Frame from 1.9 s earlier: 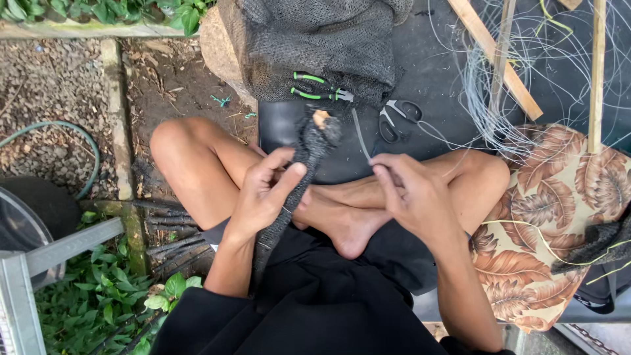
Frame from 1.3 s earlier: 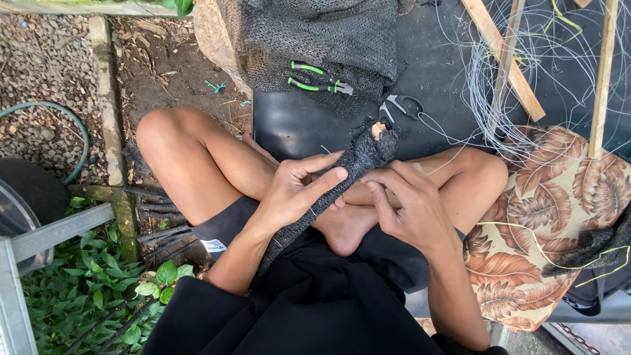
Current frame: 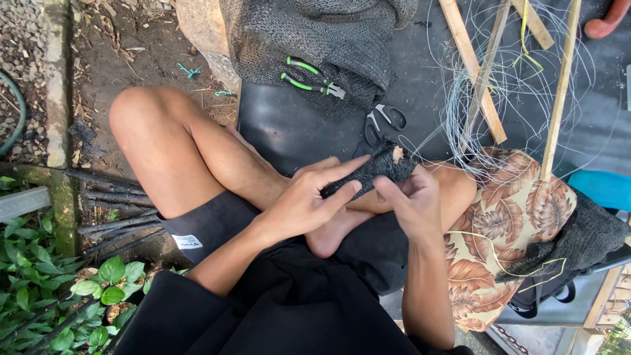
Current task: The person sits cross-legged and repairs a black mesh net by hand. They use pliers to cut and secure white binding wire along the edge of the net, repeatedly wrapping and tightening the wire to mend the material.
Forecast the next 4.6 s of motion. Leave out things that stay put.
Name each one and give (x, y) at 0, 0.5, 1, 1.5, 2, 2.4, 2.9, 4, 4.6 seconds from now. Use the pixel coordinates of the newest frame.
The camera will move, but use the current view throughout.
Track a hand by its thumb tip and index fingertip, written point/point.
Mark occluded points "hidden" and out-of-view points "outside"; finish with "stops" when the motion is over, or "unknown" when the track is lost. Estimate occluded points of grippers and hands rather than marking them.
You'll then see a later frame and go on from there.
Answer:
wooden stick wrapped in black mesh: (337, 188) (358, 186) (362, 174) (355, 179) (311, 206) (314, 212) (312, 219) (310, 218) (363, 195)
thin white binding wire: (434, 136) (440, 144) (444, 131) (443, 121) (443, 137) (447, 135) (442, 164) (434, 149) (435, 152)
left hand: (355, 187)/(365, 154) (365, 173)/(372, 156) (361, 182)/(381, 158) (370, 171)/(371, 153) (371, 171)/(380, 167) (376, 180)/(386, 171) (380, 190)/(386, 166) (382, 186)/(396, 162) (380, 197)/(392, 171)
right hand: (384, 176)/(384, 166) (384, 170)/(382, 170) (395, 159)/(389, 163) (392, 157)/(389, 168) (413, 165)/(403, 149) (428, 158)/(425, 153) (394, 196)/(395, 199) (397, 201)/(394, 194) (402, 209)/(402, 199)

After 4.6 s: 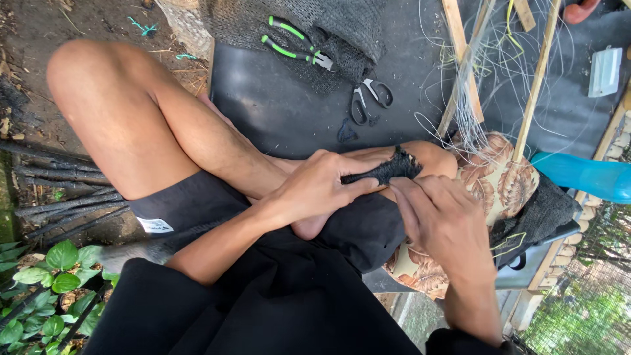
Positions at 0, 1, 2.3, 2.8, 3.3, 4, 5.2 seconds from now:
wooden stick wrapped in black mesh: (355, 178) (239, 218) (272, 207) (280, 205) (224, 211) (205, 209) (206, 208)
green and black pliers: (298, 45) (298, 45) (306, 78) (358, 181) (407, 222) (360, 223) (359, 225)
thin white binding wire: (434, 133) (425, 127) (395, 125) (409, 123) (430, 152) (420, 167) (416, 171)
left hand: (374, 181)/(388, 153) (365, 206)/(372, 188) (348, 180)/(359, 173) (349, 179)/(363, 167) (344, 224)/(354, 207) (337, 249)/(349, 244) (335, 251)/(345, 248)
right hand: (396, 193)/(397, 183) (409, 175)/(421, 168) (291, 74)/(300, 90) (354, 179)/(352, 171) (371, 232)/(371, 219) (339, 262)/(336, 219) (341, 260)/(336, 223)

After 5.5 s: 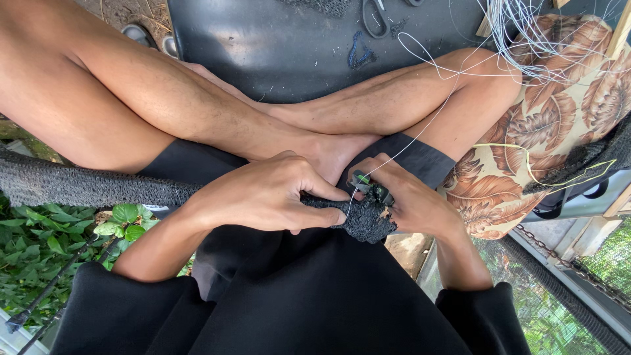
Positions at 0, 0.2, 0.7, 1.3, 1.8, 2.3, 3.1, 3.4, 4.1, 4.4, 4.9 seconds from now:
wooden stick wrapped in black mesh: (177, 194) (178, 195) (156, 207) (280, 176) (318, 178) (277, 209) (267, 224) (258, 208) (298, 151) stops
green and black pliers: (367, 185) (368, 185) (395, 174) (371, 172) (375, 177) (389, 181) (370, 179) (362, 144) (350, 223) (350, 216) (356, 212)
thin white binding wire: (444, 103) (451, 100) (475, 70) (531, 30) stops
left hand: (340, 221)/(354, 211) (341, 221)/(354, 212) (311, 270)/(327, 252) (313, 171)/(314, 144) (313, 185)/(323, 169) (327, 170)/(325, 178) (316, 199)/(329, 210) (311, 177)/(324, 173) (316, 159)/(309, 136) (318, 165)/(308, 142) (318, 161)/(304, 138)
right hand: (357, 208)/(353, 178) (351, 191)/(356, 177) (370, 162)/(380, 147) (333, 179)/(333, 179) (331, 175)/(332, 177) (345, 187)/(342, 179) (331, 209)/(324, 183) (353, 167)/(336, 148) (358, 236)/(325, 232) (359, 220)/(329, 229) (362, 220)/(329, 228)

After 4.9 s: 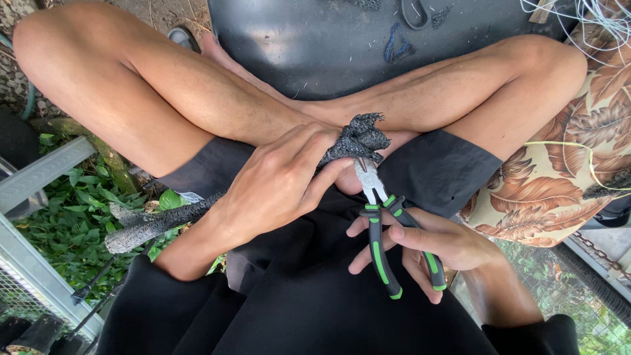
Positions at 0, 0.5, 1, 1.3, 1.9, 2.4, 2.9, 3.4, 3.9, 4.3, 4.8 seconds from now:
wooden stick wrapped in black mesh: (330, 155) (326, 157) (278, 210) (275, 210) (278, 205) (292, 204) (292, 202) (295, 201) stops
green and black pliers: (386, 215) (387, 206) (398, 186) (384, 205) (392, 192) (389, 218) (396, 197) (382, 220) (396, 196) (391, 223) (388, 197)
left hand: (347, 165)/(334, 141) (346, 163)/(333, 141) (341, 155)/(345, 158) (343, 159)/(346, 164) (345, 160)/(343, 166) (352, 167)/(353, 172) (348, 156)/(345, 159) (350, 160)/(361, 154) (352, 156)/(353, 157) (357, 162)/(366, 161) (349, 153)/(345, 156)
right hand: (393, 225)/(359, 230) (385, 211)/(365, 229) (391, 191)/(411, 166) (374, 236)/(387, 201) (399, 211)/(393, 194) (388, 252)/(368, 232) (392, 214)/(402, 187) (384, 260)/(367, 233) (392, 217)/(405, 186) (387, 258)/(378, 239) (380, 222)/(376, 207)

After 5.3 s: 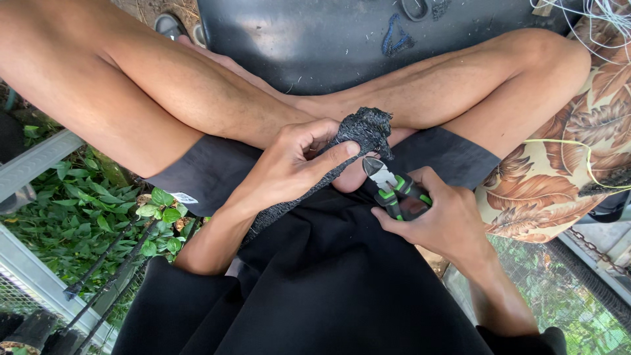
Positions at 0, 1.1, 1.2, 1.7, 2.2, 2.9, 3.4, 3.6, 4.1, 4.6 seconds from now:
green and black pliers: (393, 190) (396, 210) (386, 207) (394, 198) (388, 221) (393, 226) (394, 221) (396, 199) (390, 218) (392, 220)
left hand: (354, 149)/(351, 154) (361, 163)/(352, 176) (359, 161)/(357, 169) (352, 156)/(357, 156) (351, 161)/(361, 163) (356, 172)/(357, 180) (366, 173)/(358, 179) (360, 162)/(350, 169) (357, 156)/(366, 159) (362, 168)/(360, 179)
right hand: (382, 206)/(410, 178) (384, 232)/(407, 204) (377, 243)/(384, 214) (389, 218)/(399, 193) (387, 257)/(365, 225) (415, 260)/(382, 245) (410, 230)/(381, 239) (397, 213)/(402, 191) (403, 241)/(379, 226) (401, 247)/(383, 244)

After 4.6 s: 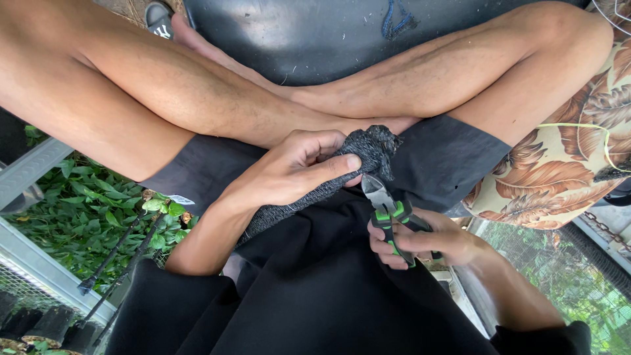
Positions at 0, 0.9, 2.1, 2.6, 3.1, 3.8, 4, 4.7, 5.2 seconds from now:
wooden stick wrapped in black mesh: (296, 204) (287, 203) (306, 173) (307, 174) (303, 176) (302, 181) (288, 179) (305, 188) (318, 188)
green and black pliers: (390, 215) (379, 224) (411, 176) (407, 172) (411, 177) (409, 163) (383, 181) (374, 163) (368, 164)
left hand: (355, 163)/(355, 174) (347, 160)/(352, 169) (363, 116)/(374, 116) (368, 120)/(372, 126) (364, 124)/(367, 132) (363, 129)/(366, 136) (340, 125)/(361, 122) (327, 124)/(351, 117) (338, 128)/(358, 121)
right hand: (399, 244)/(382, 239) (396, 245)/(373, 244) (409, 218)/(397, 197) (408, 193)/(392, 190) (412, 194)/(404, 181) (398, 171)/(403, 152) (377, 197)/(372, 181) (359, 167)/(379, 128) (351, 167)/(374, 135)

